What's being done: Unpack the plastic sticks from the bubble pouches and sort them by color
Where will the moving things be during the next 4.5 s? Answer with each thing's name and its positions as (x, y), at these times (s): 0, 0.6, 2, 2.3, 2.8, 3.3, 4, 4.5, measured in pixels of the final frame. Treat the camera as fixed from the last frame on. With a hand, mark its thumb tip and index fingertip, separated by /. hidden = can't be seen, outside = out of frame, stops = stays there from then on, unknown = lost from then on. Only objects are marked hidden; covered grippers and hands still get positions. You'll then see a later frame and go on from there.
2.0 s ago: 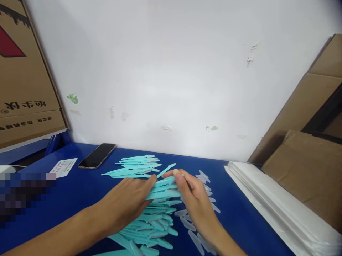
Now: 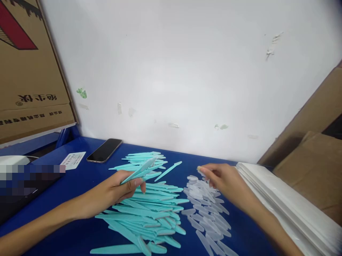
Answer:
bunch of teal plastic sticks: (139, 173) (141, 180) (149, 193) (150, 192) (151, 194) (151, 194) (148, 188) (148, 184)
clear plastic cap: (201, 171) (194, 178) hidden hidden hidden hidden hidden hidden
clear plastic cap: hidden hidden (168, 192) (170, 189) (174, 186) (177, 185) (204, 161) hidden
left hand: (144, 179)/(142, 193) (146, 183)/(150, 201) (152, 197)/(136, 235) (155, 205)/(141, 231) (155, 205)/(149, 221) (156, 206)/(152, 222) (151, 192)/(156, 204) (148, 192)/(140, 208)
right hand: (199, 167)/(199, 176) (194, 173)/(196, 180) (156, 200)/(154, 206) (158, 199)/(157, 205) (162, 191)/(160, 204) (166, 192)/(165, 205) (199, 161)/(195, 169) (179, 180)/(188, 196)

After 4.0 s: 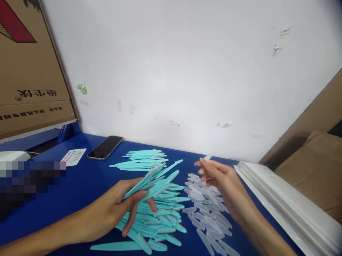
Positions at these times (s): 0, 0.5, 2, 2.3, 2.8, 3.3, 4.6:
bunch of teal plastic sticks: (150, 185) (149, 181) (148, 195) (150, 223) (152, 224) (145, 189) (150, 190)
clear plastic cap: hidden hidden hidden (166, 203) (185, 182) (205, 184) hidden
left hand: (153, 189)/(157, 201) (149, 190)/(141, 205) (153, 203)/(157, 217) (156, 238)/outside (151, 242)/outside (141, 193)/(146, 189) (147, 207)/(154, 189)
right hand: (201, 159)/(197, 167) (181, 177)/(189, 194) (194, 167)/(188, 168) (166, 200)/(161, 198) (192, 175)/(186, 180) (201, 183)/(204, 187) (198, 173)/(196, 179)

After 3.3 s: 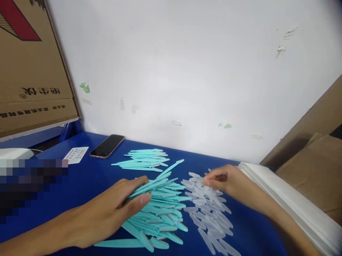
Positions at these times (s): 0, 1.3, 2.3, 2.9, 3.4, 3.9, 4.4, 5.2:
bunch of teal plastic sticks: hidden hidden (139, 161) (138, 161) (137, 161) (137, 158) (138, 156) (138, 149)
left hand: (143, 191)/(148, 188) (149, 206)/(155, 188) (135, 168)/(139, 160) (135, 167)/(136, 164) (129, 164)/(129, 167) (119, 167)/(130, 164) (119, 162)/(128, 164) (130, 154)/(131, 158)
right hand: (202, 183)/(205, 187) (199, 173)/(197, 179) (194, 177)/(193, 183) (193, 178)/(199, 193) (191, 180)/(199, 195) (192, 179)/(201, 194) (192, 178)/(200, 192) (193, 176)/(192, 182)

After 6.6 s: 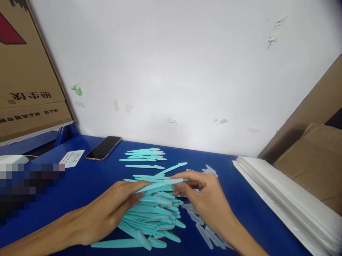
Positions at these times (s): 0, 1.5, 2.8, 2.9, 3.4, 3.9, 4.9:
bunch of teal plastic sticks: (156, 187) (153, 181) (155, 180) (158, 184) (159, 193) (152, 176) (139, 158)
clear plastic cap: hidden hidden hidden hidden (178, 187) (199, 184) hidden
left hand: (144, 195)/(155, 187) (139, 188)/(147, 180) (142, 192)/(145, 176) (143, 197)/(147, 181) (140, 204)/(148, 191) (139, 182)/(143, 174) (130, 172)/(133, 156)
right hand: (175, 181)/(168, 181) (177, 175)/(172, 178) (195, 164)/(190, 169) (189, 168)/(180, 170) (178, 182)/(178, 194) (198, 177)/(202, 188) (200, 162)/(207, 182)

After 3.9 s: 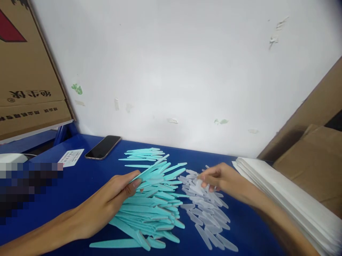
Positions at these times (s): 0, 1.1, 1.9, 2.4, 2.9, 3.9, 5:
bunch of teal plastic sticks: (152, 176) (140, 157) (160, 203) (159, 208) (150, 192) (135, 162) (132, 169)
left hand: (140, 182)/(143, 174) (131, 171)/(133, 156) (144, 210)/(151, 209) (142, 212)/(151, 204) unknown
right hand: (198, 177)/(202, 188) (201, 162)/(208, 182) (179, 184)/(176, 189) (172, 194)/(165, 196) (204, 165)/(200, 169) (133, 127)/(137, 129) (143, 129)/(142, 131)

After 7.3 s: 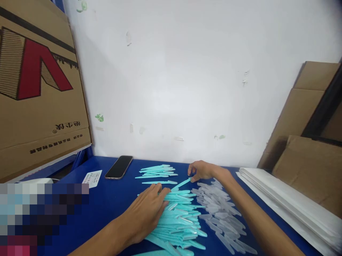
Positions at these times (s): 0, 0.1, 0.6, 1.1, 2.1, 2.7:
single teal plastic stick: (182, 183) (182, 183) (181, 169) (165, 178) hidden hidden
left hand: (165, 201)/(171, 196) (166, 201)/(172, 196) (166, 200)/(170, 197) (160, 184)/(167, 175) (154, 177)/(154, 182) (152, 180)/(151, 182)
right hand: (189, 178)/(189, 174) (190, 178)/(190, 176) (191, 170)/(191, 169) (169, 179)/(169, 180) (207, 172)/(209, 180) (200, 176)/(205, 188)

